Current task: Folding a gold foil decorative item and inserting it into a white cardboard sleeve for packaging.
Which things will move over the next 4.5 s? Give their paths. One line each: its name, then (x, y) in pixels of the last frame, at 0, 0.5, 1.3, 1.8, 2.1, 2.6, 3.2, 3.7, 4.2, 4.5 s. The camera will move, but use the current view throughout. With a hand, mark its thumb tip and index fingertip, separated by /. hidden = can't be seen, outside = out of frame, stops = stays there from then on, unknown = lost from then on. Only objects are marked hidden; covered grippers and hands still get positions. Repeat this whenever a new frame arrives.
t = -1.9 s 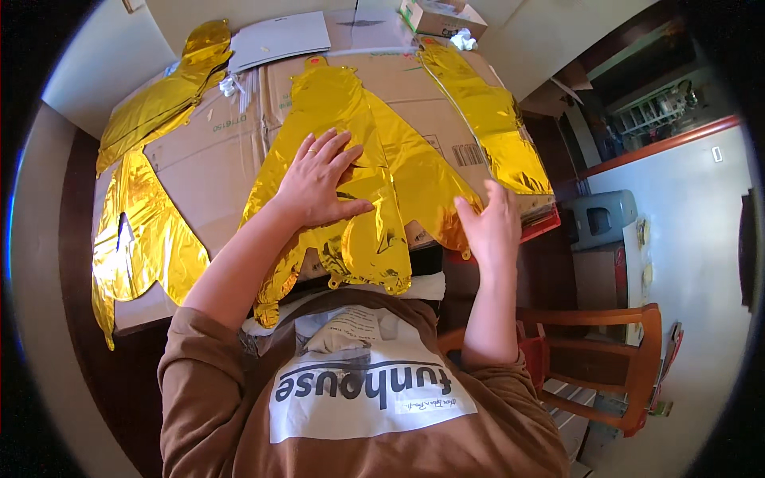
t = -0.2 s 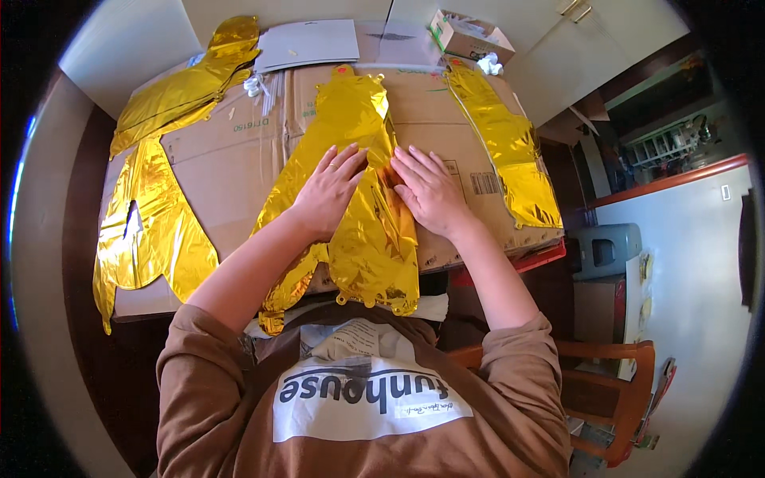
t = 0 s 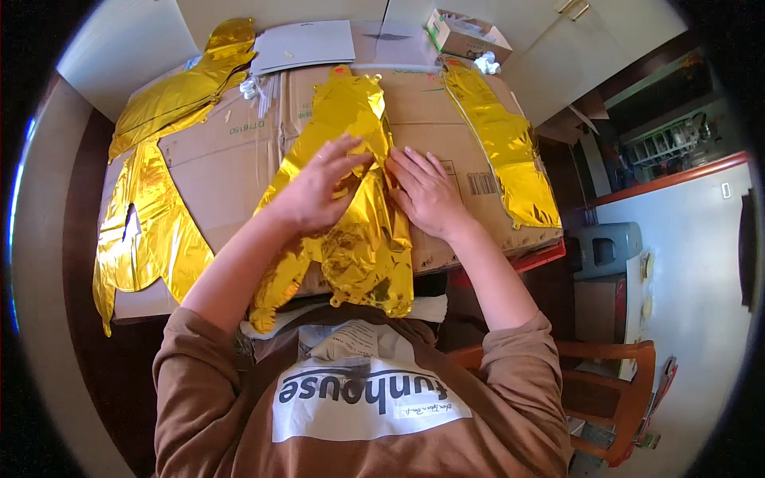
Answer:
gold foil letter A balloon: (362, 194) (358, 192) (357, 192) (353, 192) (352, 190) (340, 200) (357, 199) (358, 192) stops
left hand: (343, 187)/(359, 153) (383, 143)/(391, 128) (383, 147)/(389, 129) (386, 147)/(392, 123) (372, 132)/(370, 108) (258, 313)/(280, 319) (352, 317)/(347, 303) (330, 231)/(325, 188) (340, 236)/(343, 193) (336, 234)/(344, 192)
right hand: (395, 192)/(393, 162) (390, 198)/(392, 160) (405, 225)/(402, 186) (383, 224)/(391, 176) (381, 223)/(388, 175) (389, 201)/(389, 170) (391, 205)/(388, 178) (392, 206)/(390, 179) (393, 204)/(390, 177) (360, 240)/(357, 213)

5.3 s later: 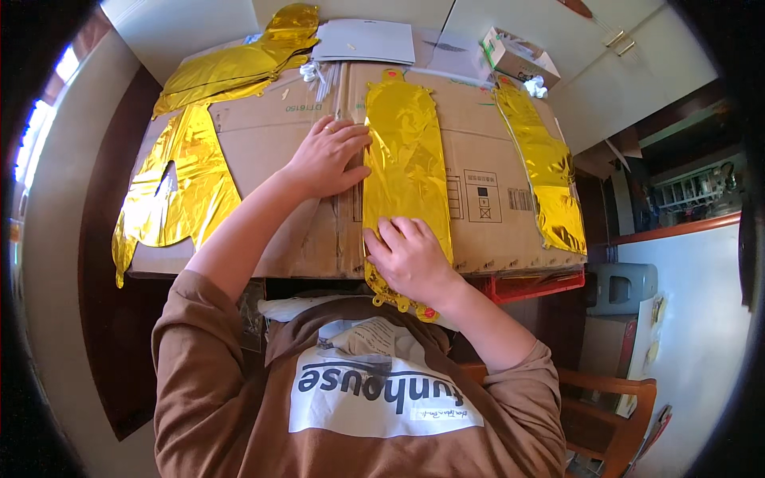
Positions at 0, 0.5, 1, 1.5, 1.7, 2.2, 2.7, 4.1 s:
left hand: (363, 169)/(367, 138) (371, 144)/(368, 120) (377, 179)/(379, 155) (379, 176)/(378, 149) (379, 177)/(378, 150) (374, 171)/(380, 147) (367, 193)/(370, 172) (304, 103)/(320, 89)
right hand: (379, 255)/(372, 232) (376, 260)/(372, 232) (370, 283)/(367, 242) (373, 285)/(367, 241) (398, 240)/(395, 201) (443, 88)/(446, 91) (457, 144)/(464, 148) (434, 133)/(416, 129)

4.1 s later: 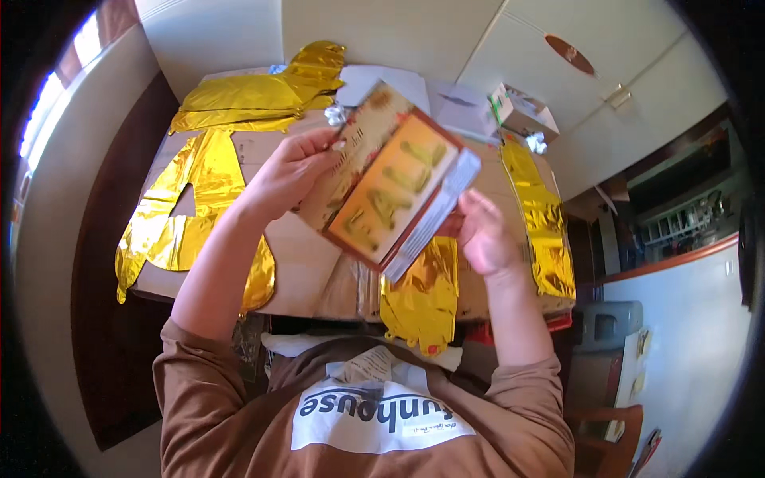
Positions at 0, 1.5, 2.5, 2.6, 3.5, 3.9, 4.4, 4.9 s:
gold foil letter A balloon: (421, 281) (406, 290) (423, 215) (423, 215) (422, 218) (534, 178) (440, 267) (435, 272)
white card with FALL print: (385, 179) (426, 234) (425, 276) (422, 274) (440, 274) (480, 170) (433, 280) (430, 284)
left hand: (343, 154)/(355, 141) (391, 244)/(406, 233) (392, 295)/(407, 276) (392, 296)/(407, 277) (404, 297)/(414, 276) (386, 226)/(389, 204) (399, 289)/(404, 274) (411, 328)/(413, 310)
right hand: (459, 197)/(442, 190) (418, 340)/(423, 298) (456, 333)/(444, 323) (457, 325)/(444, 312) (481, 294)/(480, 297) (539, 235)/(543, 238) (403, 334)/(425, 332) (469, 312)/(472, 288)

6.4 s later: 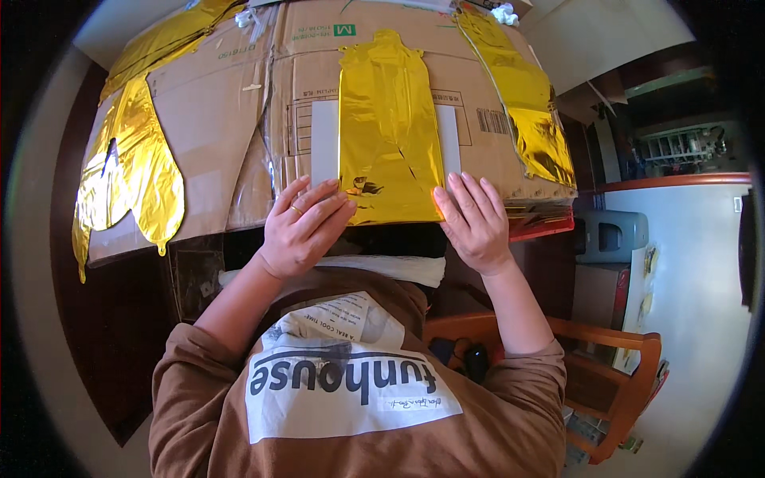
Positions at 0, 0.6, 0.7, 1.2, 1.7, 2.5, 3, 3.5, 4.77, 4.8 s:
gold foil letter A balloon: (388, 137) (425, 55) outside (385, 94) (384, 92) (379, 94) (378, 72) (381, 90) stops
white card with FALL print: (385, 161) (400, 49) (394, 65) (377, 113) (378, 115) (379, 116) (364, 117) (374, 125) (375, 149) (376, 150)
left hand: (336, 220)/(350, 205) (310, 67)/(333, 51) (300, 19)/outside (323, 169)/(342, 152) (332, 133)/(342, 114) (382, 61)/(393, 46) (389, 131)/(375, 72) (393, 160)/(374, 101) (377, 155)/(379, 105) (373, 155)/(378, 108)
right hand: (443, 214)/(439, 188) (508, 101)/(506, 77) (523, 51)/(520, 25) (428, 184)/(437, 145) (351, 220)/(353, 162) (355, 224)/(351, 165) (426, 139)/(428, 123) (439, 136)/(452, 143) (431, 173)/(438, 166) (429, 177)/(435, 167)

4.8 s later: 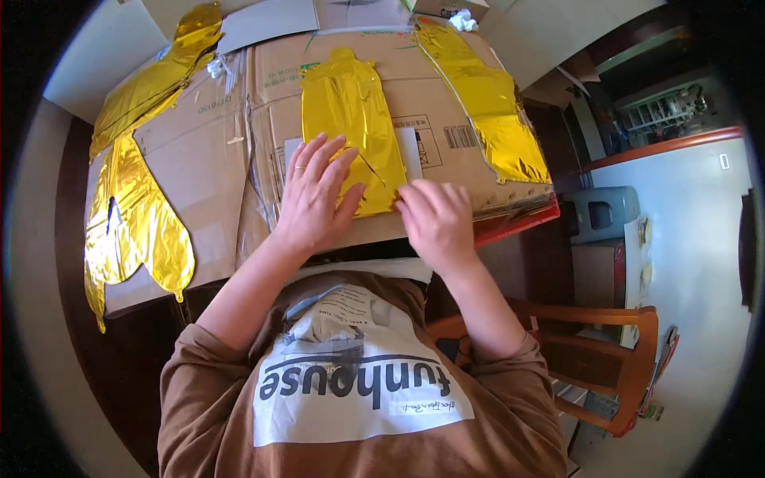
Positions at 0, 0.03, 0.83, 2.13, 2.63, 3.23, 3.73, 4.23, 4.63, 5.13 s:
gold foil letter A balloon: (355, 134) (356, 133) (362, 137) (356, 138) (352, 138) (352, 135) (363, 119) (360, 118) (365, 116) (361, 135)
left hand: (357, 189)/(353, 144) (354, 190)/(352, 147) (317, 214)/(303, 200) (315, 205)/(299, 178) (312, 210)/(298, 172) (335, 196)/(337, 173) (385, 173)/(403, 159) (382, 176)/(404, 151) (389, 174)/(409, 149) (334, 200)/(343, 180)
right hand: (407, 199)/(413, 192) (406, 203)/(410, 194) (415, 194)/(429, 203) (413, 196)/(419, 187) (412, 195)/(421, 187) (407, 208)/(407, 197) (406, 208)/(405, 194) (381, 221)/(394, 191) (373, 238)/(383, 203) (406, 217)/(412, 195)

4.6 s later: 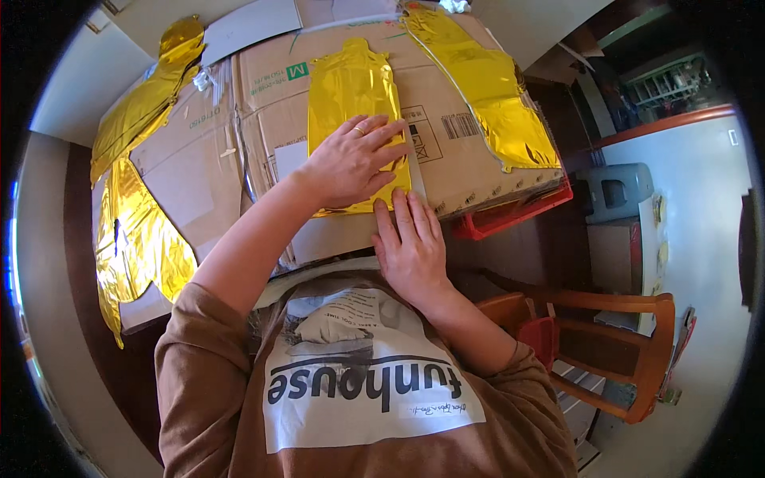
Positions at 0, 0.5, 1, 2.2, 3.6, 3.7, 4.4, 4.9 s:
gold foil letter A balloon: (355, 114) (352, 135) (355, 134) (366, 140) (361, 145) (363, 146) (368, 141) (366, 138)
left hand: (387, 172)/(405, 143) (332, 204)/(338, 184) (355, 190)/(362, 161) (357, 190)/(363, 162) (323, 227)/(326, 207) (323, 227)/(327, 209) (314, 226)/(300, 198) (321, 210)/(314, 206)
right hand: (376, 238)/(383, 203) (407, 216)/(411, 193) (414, 197)/(417, 196) (405, 198)/(419, 208) (409, 222)/(415, 223) (410, 225)/(417, 226) (413, 216)/(421, 219) (413, 209)/(413, 209)

